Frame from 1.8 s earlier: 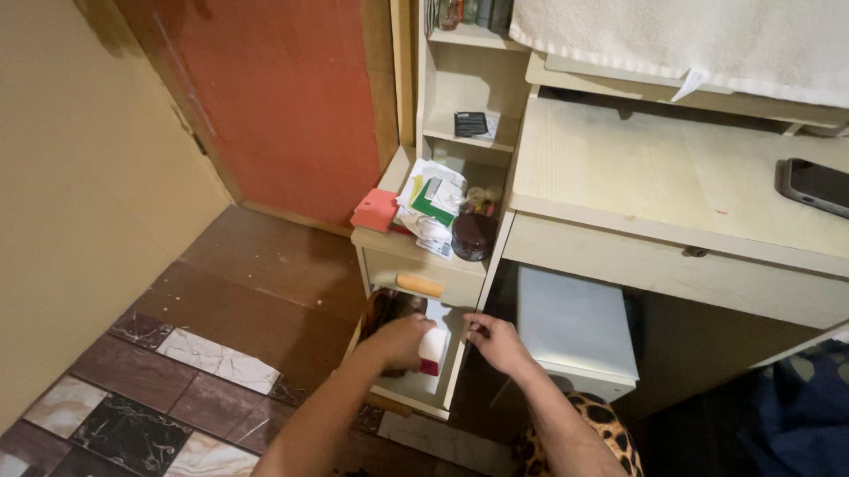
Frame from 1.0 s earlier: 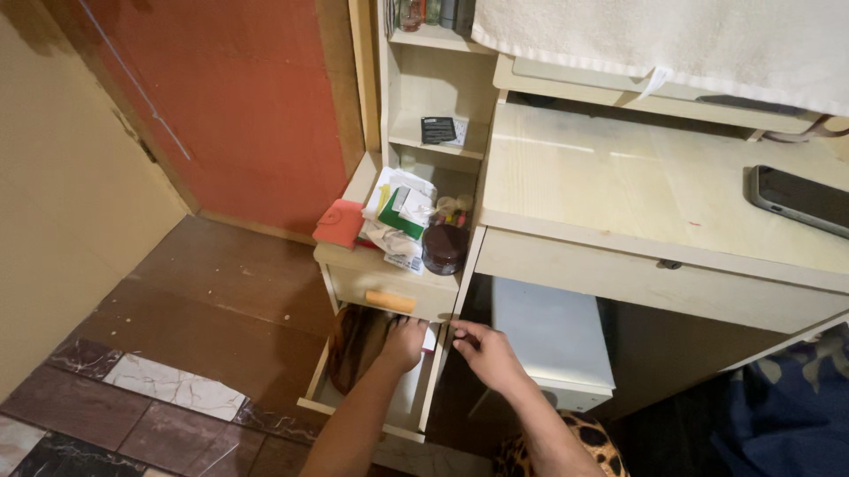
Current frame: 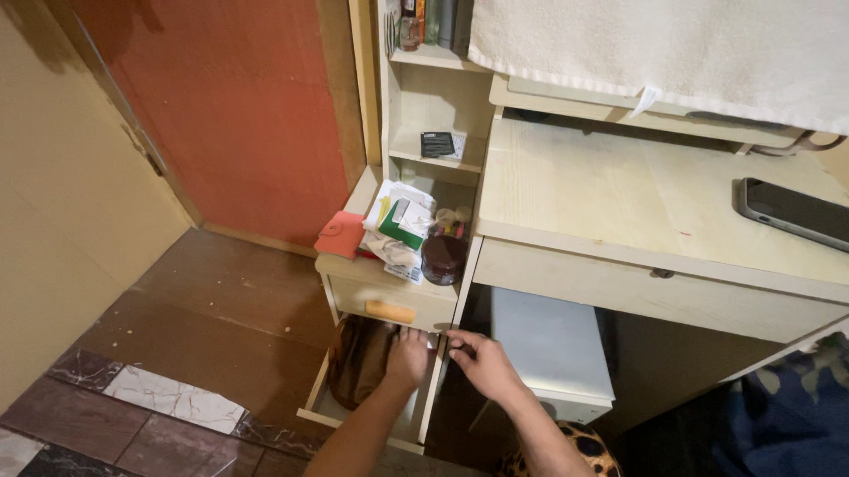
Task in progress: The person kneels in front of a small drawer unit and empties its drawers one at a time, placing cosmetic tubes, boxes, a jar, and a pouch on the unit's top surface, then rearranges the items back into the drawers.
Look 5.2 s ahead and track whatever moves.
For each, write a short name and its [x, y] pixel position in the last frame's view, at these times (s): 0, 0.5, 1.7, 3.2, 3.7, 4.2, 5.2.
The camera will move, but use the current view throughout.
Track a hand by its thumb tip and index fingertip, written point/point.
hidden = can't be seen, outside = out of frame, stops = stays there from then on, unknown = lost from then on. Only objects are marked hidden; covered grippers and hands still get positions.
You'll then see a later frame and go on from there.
pink and white box: [431, 342] [425, 342] [425, 342] hidden hidden [422, 373] [408, 376]
dark brown round jar: [443, 260] [443, 260] [416, 366] [399, 415] stops
left hand: [426, 338]/[425, 317] [445, 289]/[438, 277] [425, 378]/[408, 341] [430, 350]/[431, 329] [430, 397]/[428, 356] [423, 393]/[422, 358] [378, 208]/[350, 196]
right hand: [453, 353]/[450, 332] [453, 349]/[452, 329] [452, 350]/[451, 329] [454, 352]/[452, 331] [453, 353]/[451, 332] [452, 350]/[450, 330] [424, 315]/[420, 291]

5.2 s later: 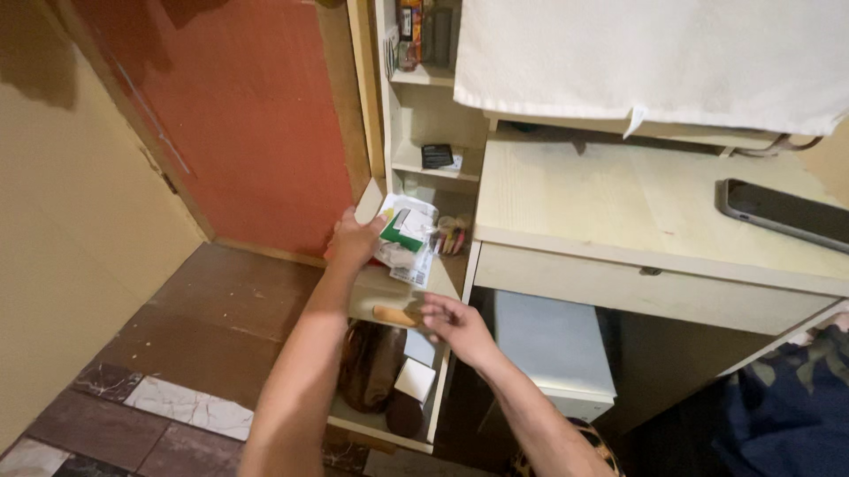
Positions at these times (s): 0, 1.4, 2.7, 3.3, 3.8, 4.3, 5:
pink and white box: [414, 380] [414, 380] [414, 380] [412, 373] [410, 376] [417, 372] [429, 363]
white tray of packets and papers: [403, 231] [397, 233] [351, 361] [366, 370] stops
left hand: [383, 218]/[356, 208] [389, 232]/[385, 230] [328, 367]/[327, 358] [347, 374]/[350, 365] [340, 376]/[343, 368] [341, 378]/[342, 369] [347, 374]/[349, 369]
right hand: [430, 320]/[425, 297] [420, 256]/[420, 252] [433, 349]/[428, 336] [415, 389]/[416, 353] [416, 391]/[420, 348] [411, 391]/[420, 347] [432, 361]/[443, 324]

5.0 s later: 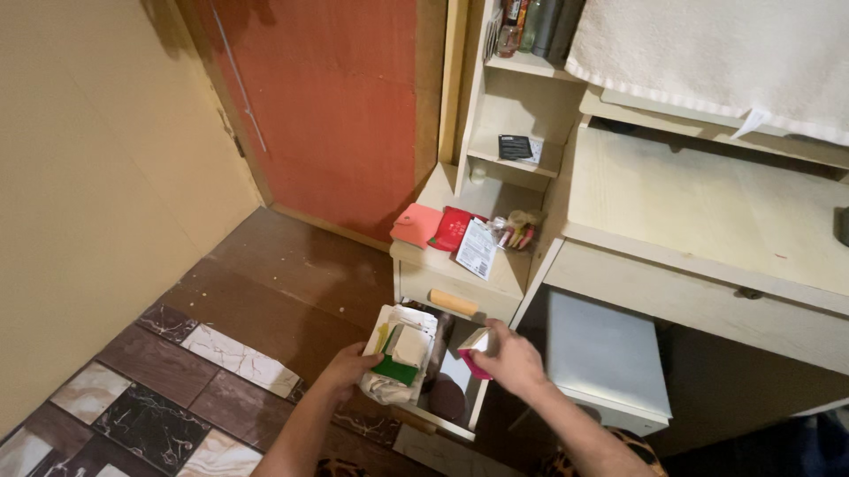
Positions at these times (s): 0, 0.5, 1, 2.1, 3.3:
pink and white box: [475, 354] [507, 350] [515, 351] [505, 357] [506, 357]
white tray of packets and papers: [399, 354] [437, 361] [453, 357] [456, 360] [458, 372]
left hand: [384, 352]/[385, 348] [428, 354]/[431, 351] [444, 346]/[444, 342] [445, 347]/[432, 338] [481, 362]/[446, 326]
right hand: [472, 352]/[486, 318] [508, 349]/[520, 320] [517, 351]/[529, 321] [507, 360]/[521, 325] [506, 361]/[519, 326]

